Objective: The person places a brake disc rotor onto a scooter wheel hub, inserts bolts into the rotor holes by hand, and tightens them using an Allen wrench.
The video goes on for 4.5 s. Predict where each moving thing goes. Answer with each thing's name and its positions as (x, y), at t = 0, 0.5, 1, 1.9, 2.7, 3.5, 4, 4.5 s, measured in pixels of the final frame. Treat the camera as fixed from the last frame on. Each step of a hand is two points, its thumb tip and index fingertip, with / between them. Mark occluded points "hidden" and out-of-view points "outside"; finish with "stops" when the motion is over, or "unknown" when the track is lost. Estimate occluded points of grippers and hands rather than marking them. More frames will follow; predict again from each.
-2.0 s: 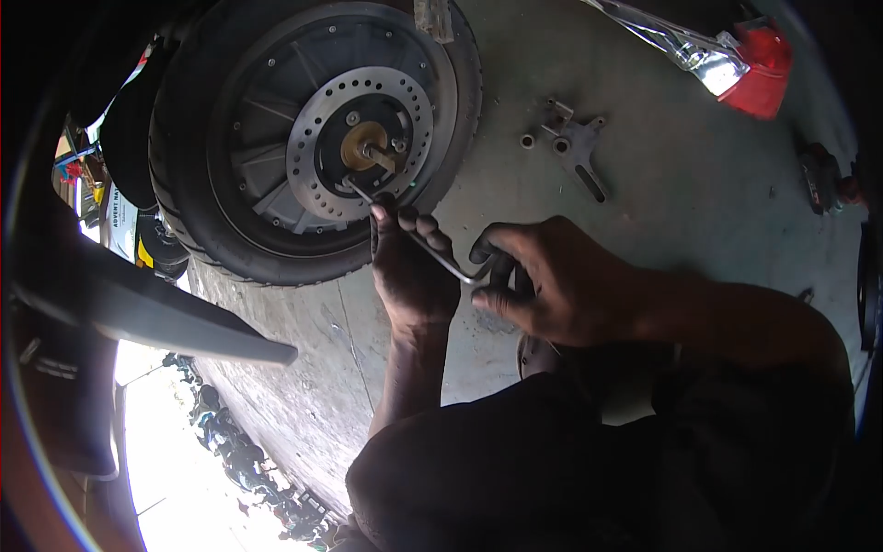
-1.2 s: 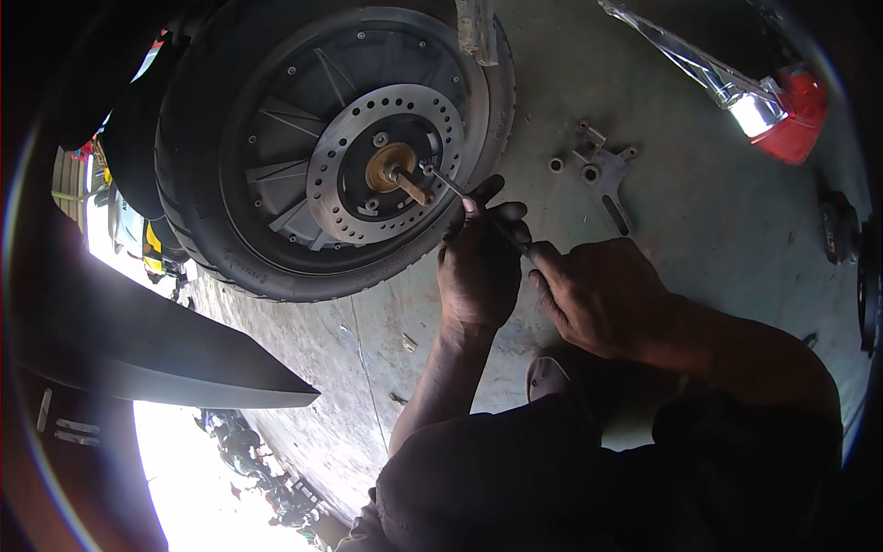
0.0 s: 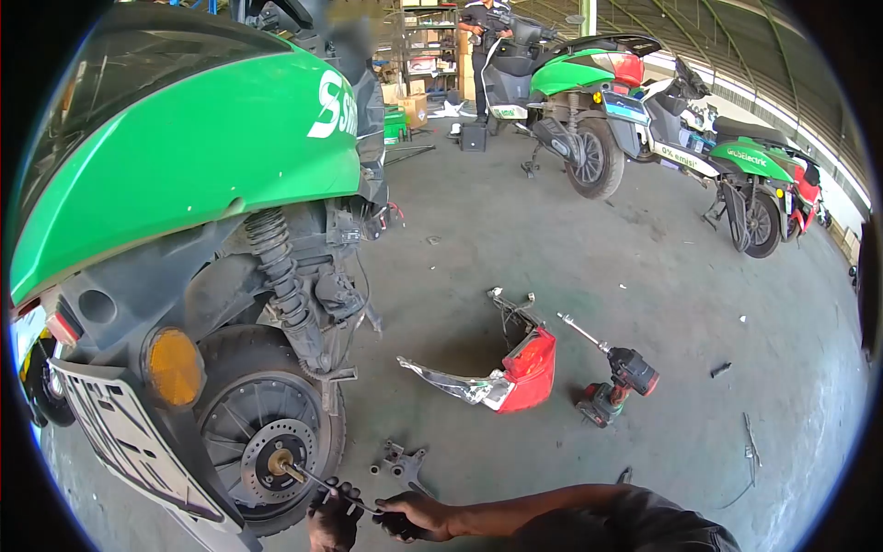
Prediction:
left hand: (331, 487)/(331, 484) (332, 490)/(331, 485) (295, 483)/(288, 478) (296, 484)/(291, 477) (335, 486)/(336, 478) (346, 485)/(347, 487) (355, 495)/(349, 485) (354, 491)/(346, 483)
right hand: (372, 505)/(382, 519) (367, 509)/(377, 527) (379, 524)/(366, 510) (352, 496)/(349, 497) (375, 486)/(380, 507) (382, 517)/(389, 509) (385, 509)/(401, 500) (373, 504)/(378, 522)

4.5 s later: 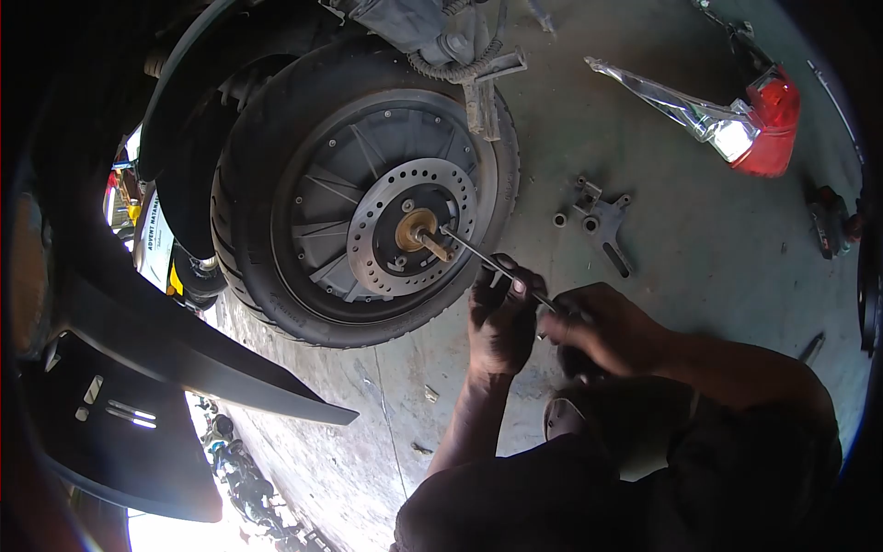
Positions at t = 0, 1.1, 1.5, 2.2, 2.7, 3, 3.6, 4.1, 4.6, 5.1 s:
left hand: (524, 279)/(514, 262) (458, 250)/(454, 227) (446, 249)/(452, 225) (451, 254)/(448, 227) (446, 249)/(454, 224) (447, 249)/(448, 224) (443, 252)/(441, 237) (460, 256)/(463, 264) (448, 259)/(457, 267) (448, 257)/(455, 261)
right hand: (552, 311)/(555, 337) (565, 317)/(575, 301) (547, 307)/(536, 286) (545, 304)/(548, 289) (527, 292)/(524, 304) (552, 326)/(541, 294) (557, 310)/(555, 293) (560, 313)/(562, 284) (538, 338)/(530, 294) (539, 315)/(532, 304)

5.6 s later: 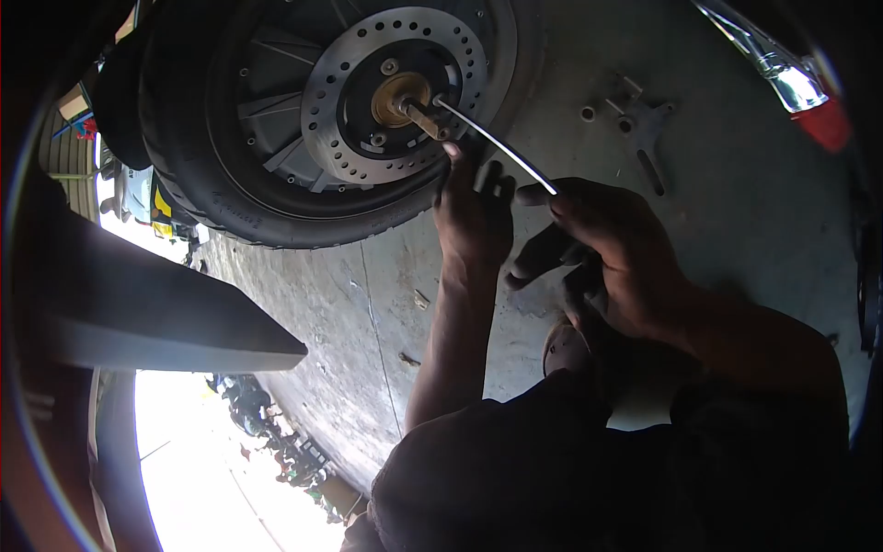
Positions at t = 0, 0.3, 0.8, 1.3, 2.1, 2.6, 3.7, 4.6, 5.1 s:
L-shaped steel Allen wrench: (508, 150) (505, 157) (520, 182) (506, 158) (495, 190) (443, 198) (435, 233) (433, 226) (435, 221)
left hand: (464, 150)/(482, 138) (469, 139)/(494, 125) (449, 133)/(463, 116) (456, 131)/(460, 115) (444, 152)/(456, 155) (393, 172)/(411, 161) (390, 191)/(402, 175) (391, 189)/(405, 180) (393, 182)/(411, 173)
right hand: (550, 219)/(532, 208) (560, 249)/(558, 203) (562, 253)/(580, 209) (557, 253)/(575, 225) (551, 275)/(527, 205) (516, 269)/(475, 220) (493, 298)/(490, 289) (480, 311)/(517, 310) (496, 313)/(477, 268)

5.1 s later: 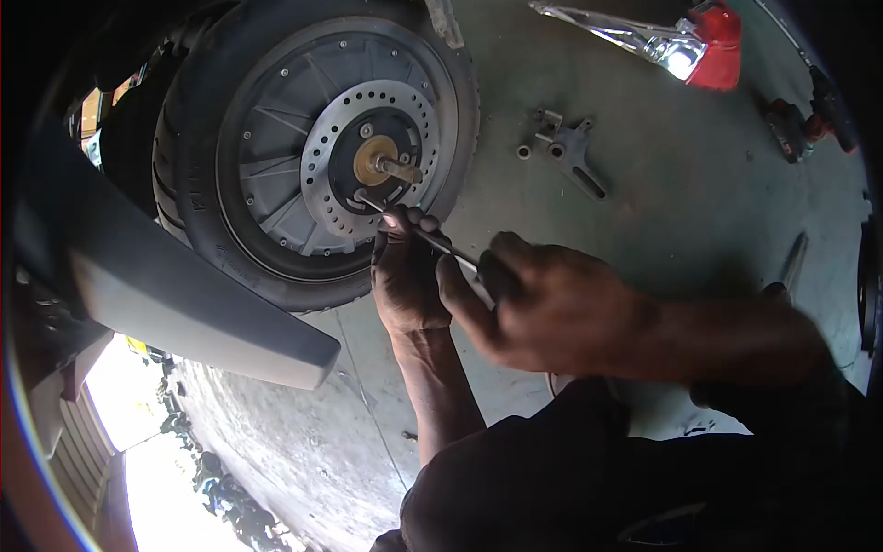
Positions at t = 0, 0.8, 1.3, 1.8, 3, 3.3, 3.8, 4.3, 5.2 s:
L-shaped steel Allen wrench: (428, 237) (431, 234) (420, 226) (428, 237) (424, 245) (417, 252) (414, 243) (404, 226) (405, 236)
left hand: (384, 218)/(397, 209) (384, 216)/(393, 199) (384, 217)/(393, 203) (385, 214)/(395, 204) (378, 214)/(389, 211) (373, 227)/(385, 216) (366, 220)/(377, 197) (371, 212)/(393, 218) (370, 221)/(389, 211)
right hand: (499, 300)/(475, 259) (497, 238)/(500, 290) (470, 275)/(479, 313) (473, 291)/(495, 275) (466, 286)/(495, 269) (471, 275)/(480, 286) (456, 286)/(463, 288) (431, 235)/(433, 269) (437, 208)/(432, 261)

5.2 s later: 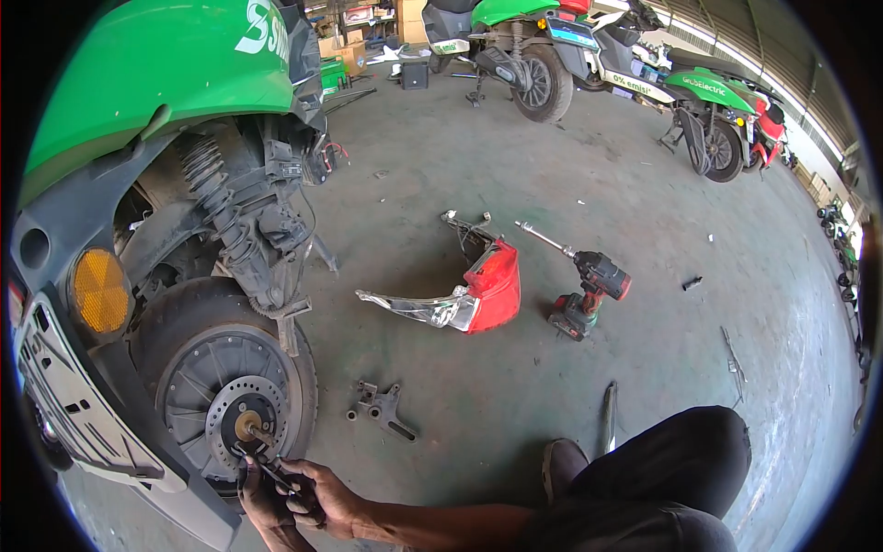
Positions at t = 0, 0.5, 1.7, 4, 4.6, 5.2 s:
L-shaped steel Allen wrench: (270, 472) (269, 471) (268, 472) hidden (311, 432) (274, 418)
left hand: (248, 460)/(260, 456) (249, 457)/(260, 457) (250, 458)/(261, 453) (241, 472)/(248, 461) (294, 433)/(306, 421) (275, 425)/(285, 410)
right hand: (286, 458)/(286, 485) (295, 457)/(287, 489) (285, 454)/(284, 490) (274, 477)/(276, 491) (337, 444)/(347, 441) (318, 444)/(316, 428)

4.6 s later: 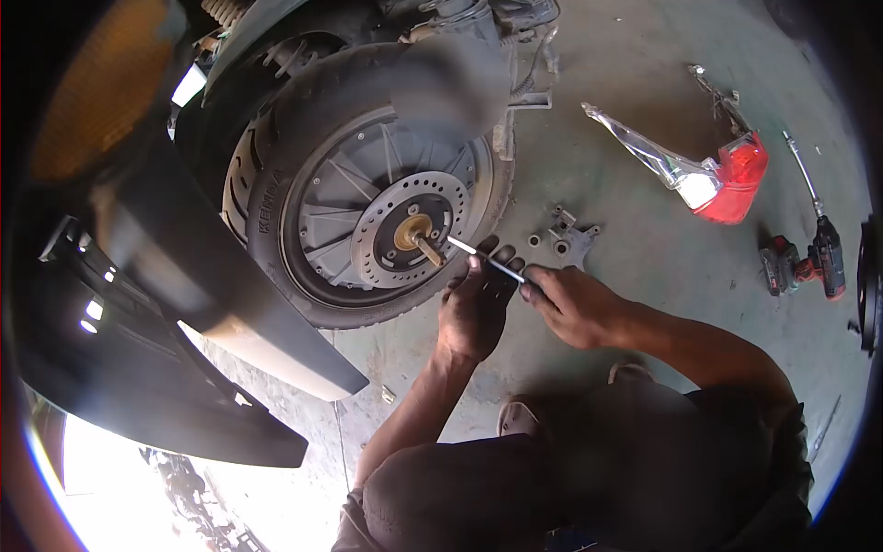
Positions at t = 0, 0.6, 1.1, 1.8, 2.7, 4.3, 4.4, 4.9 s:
L-shaped steel Allen wrench: (494, 264) (455, 238) (450, 242) (468, 272) (468, 266) (466, 271) stops
left hand: (472, 259)/(490, 245) (452, 248)/(474, 231) (435, 248)/(464, 237) (436, 249)/(450, 244) (450, 259)/(473, 260) (440, 251)/(457, 254) stops
right hand: (524, 293)/(533, 289) (502, 287)/(506, 266) (462, 273)/(462, 289) (502, 336)/(519, 293) (497, 338)/(511, 316) (507, 289)/(508, 322) (507, 290)/(513, 322) (524, 323)/(546, 307)

